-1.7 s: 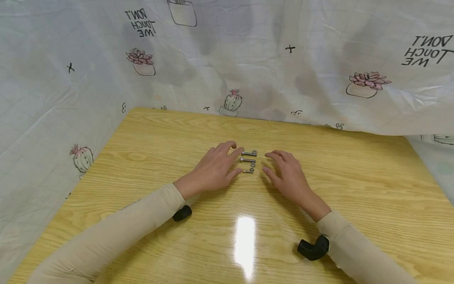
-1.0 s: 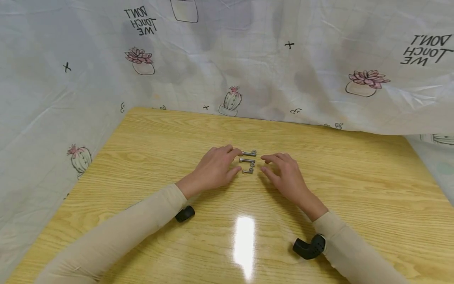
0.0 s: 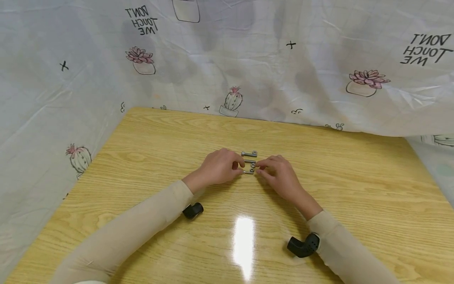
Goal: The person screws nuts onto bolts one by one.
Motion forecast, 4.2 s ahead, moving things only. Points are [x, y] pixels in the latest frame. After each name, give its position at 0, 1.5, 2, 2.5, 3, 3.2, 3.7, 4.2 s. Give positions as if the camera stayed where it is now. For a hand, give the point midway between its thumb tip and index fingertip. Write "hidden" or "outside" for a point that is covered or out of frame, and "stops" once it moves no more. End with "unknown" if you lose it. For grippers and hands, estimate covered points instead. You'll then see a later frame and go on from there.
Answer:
short silver bolt: [248, 173] [248, 173] [243, 173] [239, 172] [239, 173] [239, 173] [245, 168] [251, 162]
left hand: [242, 171] [241, 173] [235, 174] [232, 173] [234, 172] [234, 172] [238, 170] [245, 164]

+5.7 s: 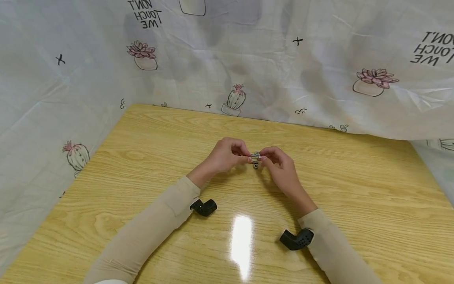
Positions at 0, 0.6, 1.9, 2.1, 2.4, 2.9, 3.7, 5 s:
short silver bolt: [255, 160] [255, 157] [256, 152] [255, 153] [255, 153] [255, 152] [257, 150] [250, 158]
small silver hex nut: [260, 159] [260, 156] [260, 152] [259, 152] [260, 154] [260, 152] [262, 150] [255, 158]
left hand: [249, 160] [249, 157] [250, 153] [249, 153] [250, 155] [249, 153] [252, 151] [245, 159]

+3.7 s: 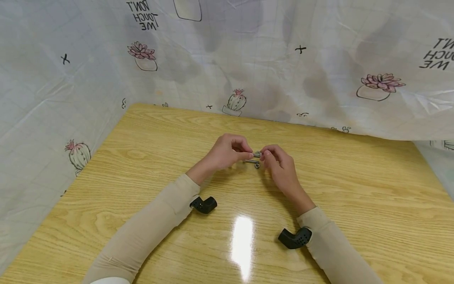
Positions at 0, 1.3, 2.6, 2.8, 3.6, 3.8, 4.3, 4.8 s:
short silver bolt: [256, 155] [248, 164] [254, 160] [253, 158] [254, 160] [252, 159] stops
small silver hex nut: [261, 155] [253, 163] [258, 160] [258, 157] [258, 161] [256, 159] [256, 163] [253, 162]
left hand: [250, 156] [243, 164] [249, 161] [248, 159] [249, 161] [247, 160] stops
right hand: [262, 153] [252, 164] [258, 162] [257, 157] [258, 162] [256, 159] [256, 164] [253, 162]

